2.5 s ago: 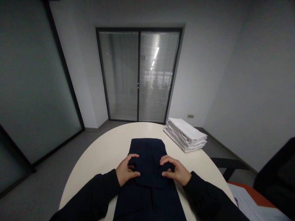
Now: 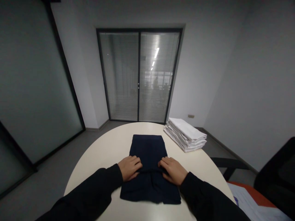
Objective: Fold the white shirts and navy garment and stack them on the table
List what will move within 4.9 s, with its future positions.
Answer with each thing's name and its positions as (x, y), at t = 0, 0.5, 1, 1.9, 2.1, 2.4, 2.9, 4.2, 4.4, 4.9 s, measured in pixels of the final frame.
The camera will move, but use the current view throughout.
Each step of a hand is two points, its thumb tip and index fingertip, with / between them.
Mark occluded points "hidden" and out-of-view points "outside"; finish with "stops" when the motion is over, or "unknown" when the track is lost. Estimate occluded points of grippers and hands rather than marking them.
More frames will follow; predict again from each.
navy garment: (149, 169) (150, 161) (149, 166) (149, 156) (149, 157) (149, 158) (149, 159) (148, 174) (149, 174) (149, 170)
left hand: (137, 172)/(140, 168) (139, 162)/(142, 160) (139, 180)/(141, 172) (138, 173)/(139, 170) (140, 175)/(140, 172) (142, 181)/(140, 177) (135, 181)/(150, 168) (131, 144)/(134, 135) (133, 141)/(134, 135) (132, 138)/(135, 137)
right hand: (165, 173)/(159, 168) (164, 165)/(159, 160) (164, 178)/(159, 172) (168, 176)/(159, 168) (167, 179)/(162, 172) (161, 177)/(163, 178) (159, 184)/(151, 170) (154, 155)/(152, 150) (167, 143)/(165, 137) (162, 140)/(162, 141)

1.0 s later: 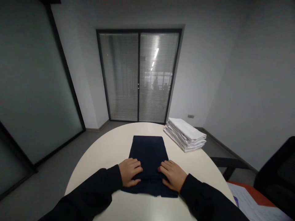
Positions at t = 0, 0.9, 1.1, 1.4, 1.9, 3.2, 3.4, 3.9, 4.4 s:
navy garment: (149, 166) (149, 156) (149, 157) (149, 158) (149, 160) (148, 174) (150, 174) (149, 171) (149, 172)
left hand: (139, 180)/(141, 172) (139, 173)/(139, 170) (140, 175)/(140, 172) (142, 181)/(140, 177) (135, 181)/(150, 169) (132, 144)/(134, 135) (133, 141)/(134, 136) (132, 139)/(136, 137) (142, 146)/(143, 140)
right hand: (165, 178)/(159, 173) (168, 176)/(159, 168) (168, 179)/(162, 172) (161, 177)/(164, 178) (159, 185)/(151, 170) (154, 155)/(152, 150) (167, 143)/(165, 138) (162, 140)/(162, 141) (153, 146)/(151, 140)

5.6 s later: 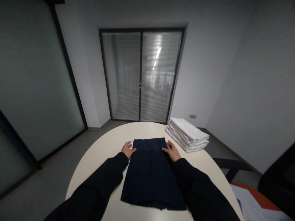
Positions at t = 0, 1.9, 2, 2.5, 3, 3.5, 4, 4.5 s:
navy garment: (151, 175) (153, 175) (153, 175) (152, 170) (152, 167) (153, 167) (154, 167) (151, 167)
left hand: (138, 149)/(132, 141) (134, 155)/(133, 154) (135, 157)/(135, 155) (131, 156)/(128, 156) (136, 152)/(135, 149) (139, 151)/(142, 150) (151, 179)/(156, 161) (151, 172)/(152, 158)
right hand: (162, 147)/(165, 141) (168, 161)/(166, 158) (168, 161)/(166, 158) (168, 156)/(168, 156) (167, 153)/(167, 150) (167, 154)/(166, 152) (169, 150)/(167, 149) (152, 169)/(150, 155)

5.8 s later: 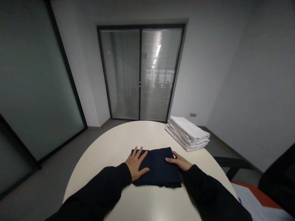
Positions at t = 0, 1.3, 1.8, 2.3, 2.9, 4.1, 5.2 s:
navy garment: (157, 167) hidden (188, 124) stops
left hand: (148, 170)/(147, 152) (139, 155)/(135, 147) (139, 155)/(135, 147) (139, 156)/(135, 147) (145, 153)/(145, 148) (146, 156)/(146, 150) (146, 157)/(146, 150)

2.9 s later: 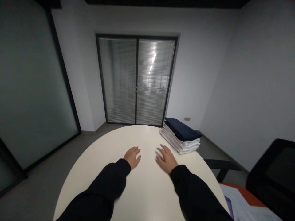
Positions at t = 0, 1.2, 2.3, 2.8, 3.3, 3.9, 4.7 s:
right hand: (158, 157)/(157, 150) (156, 161)/(156, 153) (156, 161)/(156, 153) (156, 161)/(156, 153) (156, 161)/(156, 153) (157, 161)/(157, 153) (182, 132)/(182, 130)

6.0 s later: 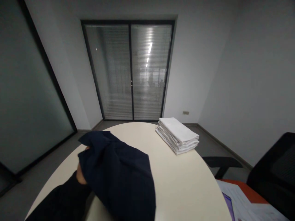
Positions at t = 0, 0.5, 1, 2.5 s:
navy garment: hidden (116, 180) (114, 182) (90, 182)
folded white shirt: (178, 130) (178, 130) (178, 130) (144, 188)

